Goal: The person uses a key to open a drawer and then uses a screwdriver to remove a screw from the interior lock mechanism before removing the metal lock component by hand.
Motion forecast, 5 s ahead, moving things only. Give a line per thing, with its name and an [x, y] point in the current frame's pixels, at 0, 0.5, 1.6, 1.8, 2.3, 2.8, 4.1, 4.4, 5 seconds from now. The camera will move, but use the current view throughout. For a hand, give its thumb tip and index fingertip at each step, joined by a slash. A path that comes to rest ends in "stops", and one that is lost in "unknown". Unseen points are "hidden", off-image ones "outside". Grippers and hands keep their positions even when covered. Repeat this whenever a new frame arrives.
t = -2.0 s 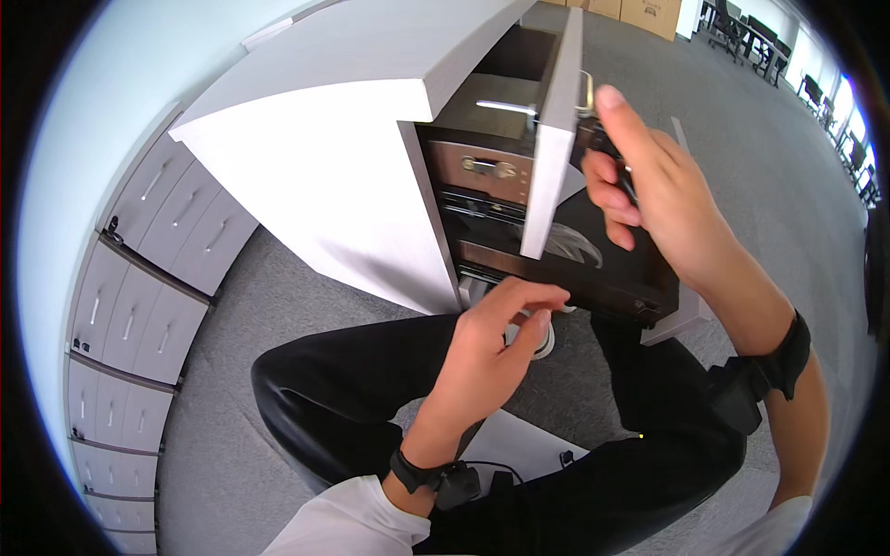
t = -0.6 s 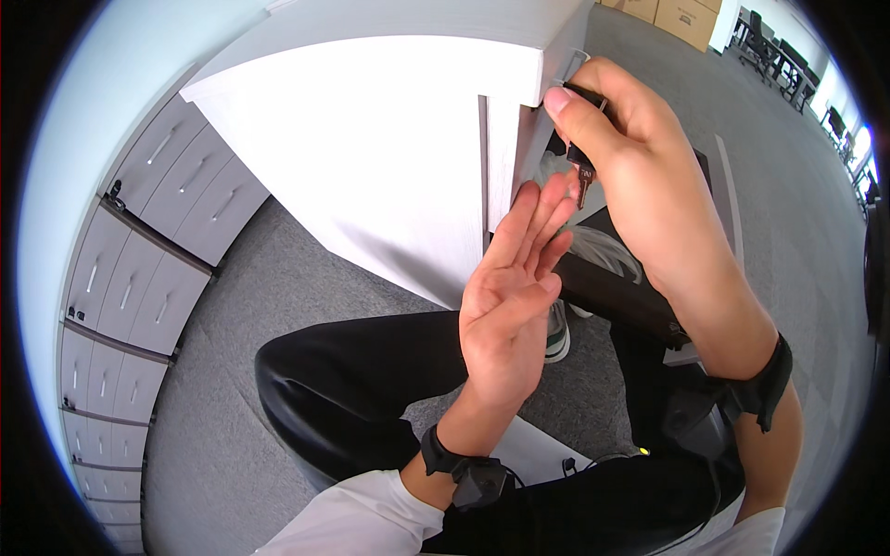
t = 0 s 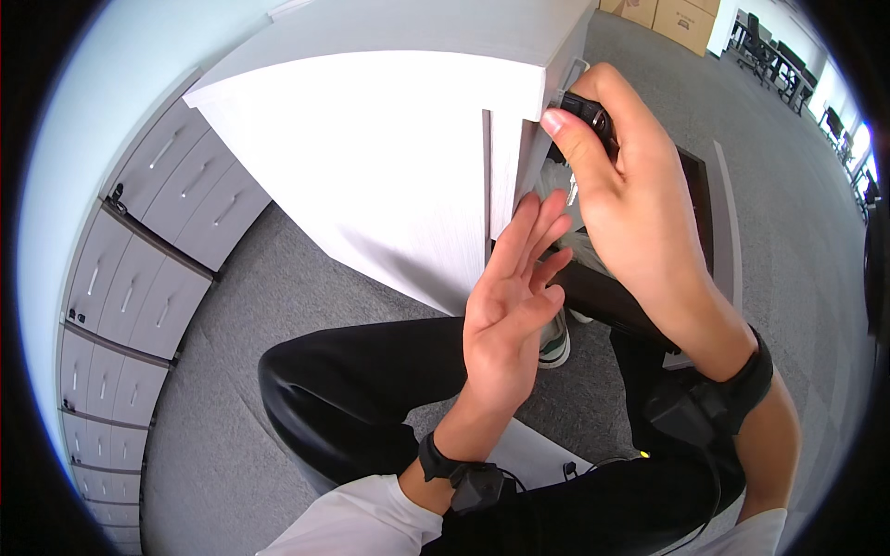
bunch of black-headed keys: [584, 122] [584, 127] [585, 156] [574, 160] [579, 124] [577, 121] [577, 119] [565, 117] [576, 157]
left hand: [554, 302]/[531, 195] [547, 302]/[533, 205] [519, 297]/[526, 231] [490, 289]/[504, 250] [491, 294]/[507, 261] [491, 295]/[505, 262] [481, 293]/[500, 269] [481, 295]/[504, 275] [464, 299]/[496, 292]
right hand: [553, 116]/[573, 128] [566, 133]/[575, 105] [563, 95]/[555, 134] [559, 116]/[554, 135] [551, 132]/[556, 139] [553, 126]/[573, 137] [556, 127]/[575, 126] [550, 139]/[588, 116] [548, 124]/[571, 129]

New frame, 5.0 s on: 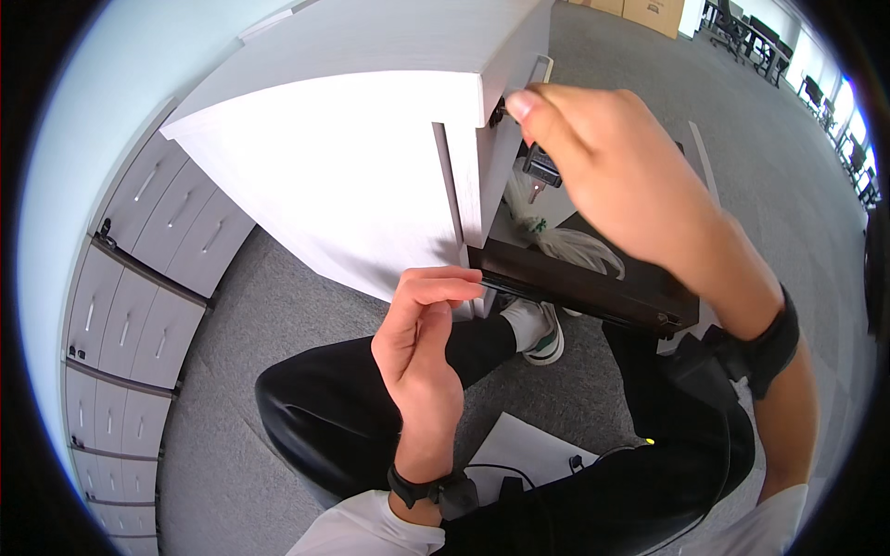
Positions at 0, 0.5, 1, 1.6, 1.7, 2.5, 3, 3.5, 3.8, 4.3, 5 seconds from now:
bunch of black-headed keys: [540, 150] [536, 143] [707, 195] [731, 222] [729, 222] [579, 139] [526, 111] [538, 130] [536, 140] [543, 124] [546, 133]
wooden drawer with white front and lock: [496, 164] [497, 163] [579, 157] [589, 162] [589, 162] [515, 151] [488, 163] [501, 164] stops
left hand: [443, 305]/[472, 295] [448, 302]/[469, 291] [514, 319]/[529, 274] [527, 321]/[549, 290] [526, 320]/[547, 289] [508, 319]/[532, 292] [489, 306]/[510, 283] [421, 228]/[321, 134] [479, 176]/[476, 39] [431, 171]/[457, 37] [434, 168]/[457, 46]
right hand: [504, 121]/[532, 123] [570, 132]/[541, 82] [661, 182]/[647, 112] [722, 167]/[720, 191] [717, 177]/[722, 194] [562, 129]/[571, 140] [500, 123]/[523, 116] [515, 163]/[541, 103] [545, 132]/[553, 144] [528, 134]/[557, 119] [536, 87]/[530, 155]

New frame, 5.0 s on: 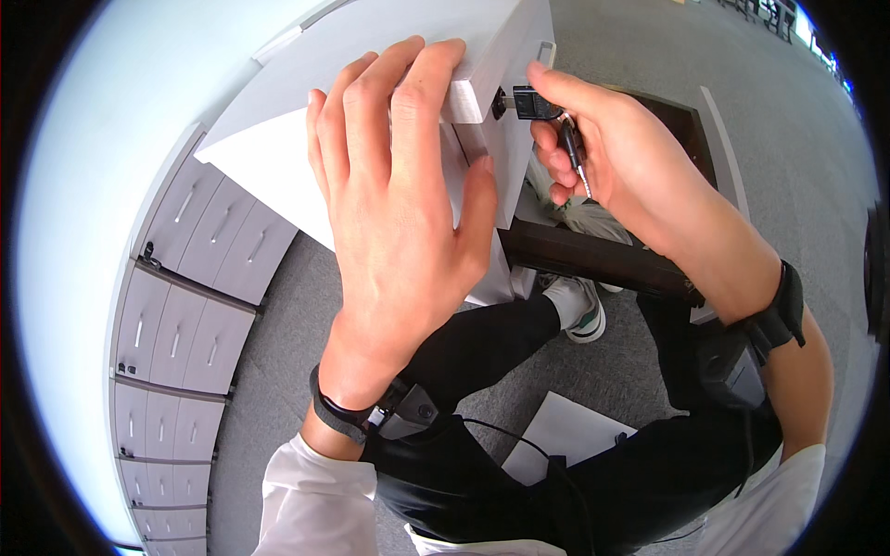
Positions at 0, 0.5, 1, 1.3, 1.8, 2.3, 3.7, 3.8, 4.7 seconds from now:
bunch of black-headed keys: [548, 117] [555, 100] [529, 103] [527, 105] [545, 117] [544, 123] [544, 123] [544, 123] [532, 104]
left hand: [453, 160]/[452, 53] [455, 163]/[455, 51] [456, 161]/[454, 53] [456, 162]/[452, 51] [454, 163]/[450, 52] [447, 165]/[446, 55] [440, 170]/[443, 60] [445, 167]/[450, 60] [402, 186]/[428, 59]
right hand: [532, 75]/[539, 138] [531, 118]/[547, 110] [545, 126]/[544, 95] [551, 128]/[543, 99] [527, 83]/[534, 121] [583, 108]/[551, 67] [569, 83]/[580, 110] [574, 79]/[572, 106] [548, 127]/[561, 123]

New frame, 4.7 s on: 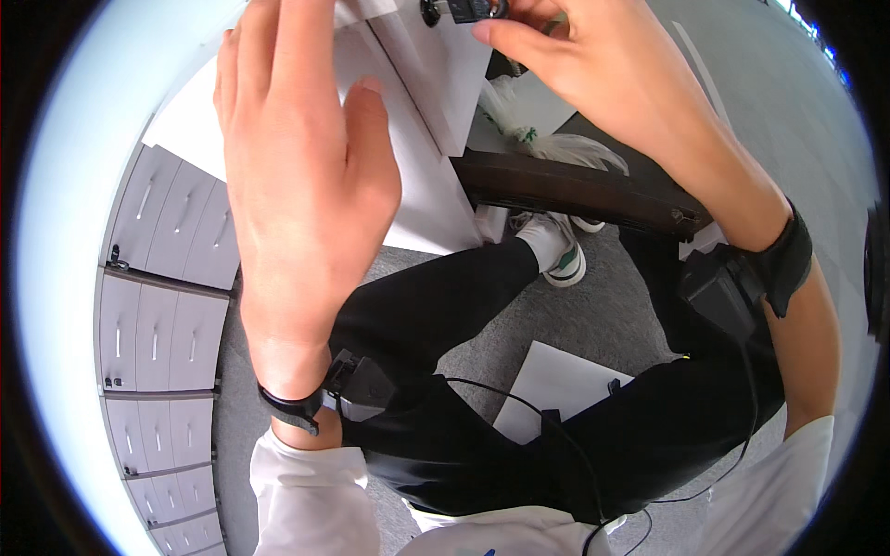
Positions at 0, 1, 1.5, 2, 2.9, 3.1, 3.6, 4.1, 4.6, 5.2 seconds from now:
bunch of black-headed keys: [476, 10] [483, 55] [485, 16] [540, 32] [756, 98] [769, 109] hidden hidden hidden hidden
wooden drawer with white front and lock: [445, 69] [445, 69] [445, 69] [485, 57] [619, 63] [616, 66] [626, 88] [609, 97] [613, 90] [613, 90]
left hand: [330, 105]/outside [374, 86]/outside [385, 68]/outside [365, 84]/outside [314, 89]/outside [299, 84]/outside [346, 17]/outside [374, 63]/outside [375, 88]/[394, 50] [362, 91]/[407, 28]
right hand: [495, 31]/[511, 29] outside/[483, 9] outside [573, 35]/outside [734, 109]/[710, 53] [736, 121]/[715, 76] [750, 145]/[743, 125] [737, 152]/[731, 137] [735, 163]/[730, 148] [737, 147]/[734, 128]

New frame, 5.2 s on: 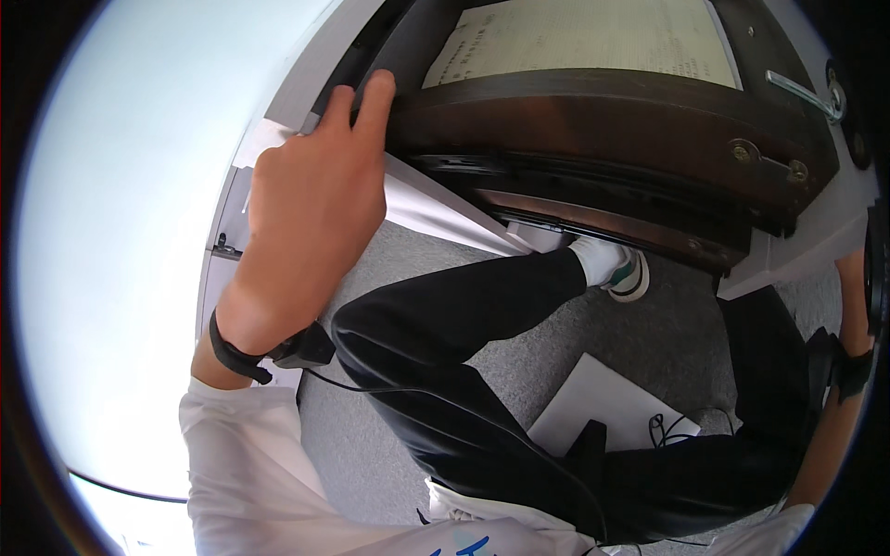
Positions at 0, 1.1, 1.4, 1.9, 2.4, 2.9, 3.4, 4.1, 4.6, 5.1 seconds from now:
bunch of black-headed keys: hidden hidden hidden [558, 42] [441, 65] [453, 59] [453, 59] hidden hidden hidden
wooden drawer with white front and lock: [612, 97] [612, 97] [579, 90] [476, 83] [425, 98] [430, 99] [431, 137] stops
left hand: [355, 149]/[372, 91] [405, 259]/[394, 210] [418, 273]/[407, 238] [461, 322]/[465, 271] [450, 351]/[459, 314] [442, 367]/[454, 332] [406, 379]/[411, 348] [616, 250]/[620, 232] [605, 259]/[611, 242] [610, 256]/[615, 238]
right hand: [795, 151]/[790, 123] [784, 157]/[780, 127] [776, 140]/[778, 117] [610, 98]/[571, 26] [545, 105]/[511, 70] [552, 95]/[500, 66] [690, 112]/[636, 85] [776, 412]/[754, 393] [603, 495]/[582, 497] outside

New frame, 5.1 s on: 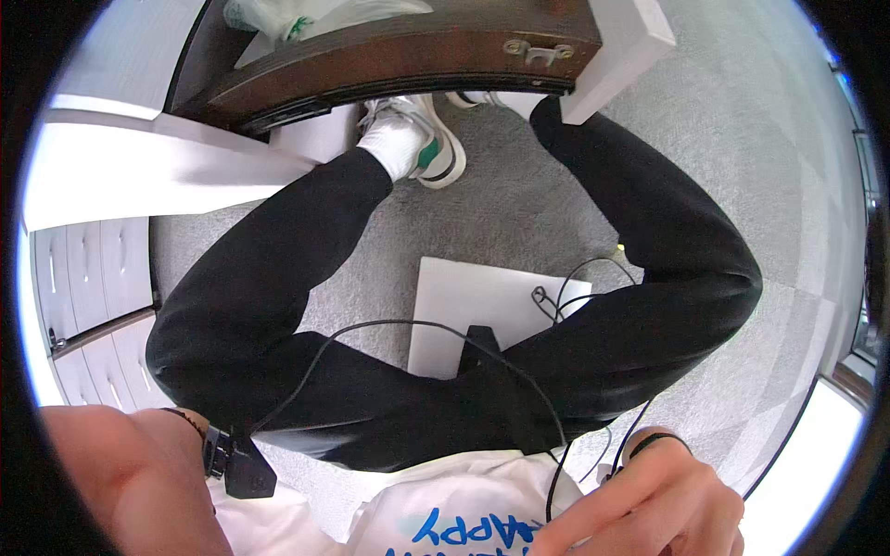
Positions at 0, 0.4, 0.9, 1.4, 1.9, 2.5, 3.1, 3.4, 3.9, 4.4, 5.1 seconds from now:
black and yellow screwdriver: [620, 250] [620, 250] [721, 235] [773, 227] [636, 260] [594, 260] [585, 255] [584, 275] [557, 266] [552, 265] [560, 259]
left hand: [406, 148]/[407, 129] [411, 141]/[411, 141] [352, 113]/[361, 98] [388, 297]/[374, 233] [462, 76]/outside [488, 66]/[494, 17] [448, 91]/[487, 19] [528, 177]/[481, 158] [540, 171]/[528, 219] [535, 247]/[513, 227] [556, 276]/[535, 235]
right hand: [581, 540]/[590, 535] [819, 348]/[820, 313] [654, 270]/[657, 261] [771, 246]/[780, 232] [604, 338]/[643, 274] [548, 307]/[587, 249] [515, 324]/[574, 227] [498, 319]/[560, 218] [515, 365]/[483, 300] [484, 374]/[506, 314] [538, 347]/[504, 297]

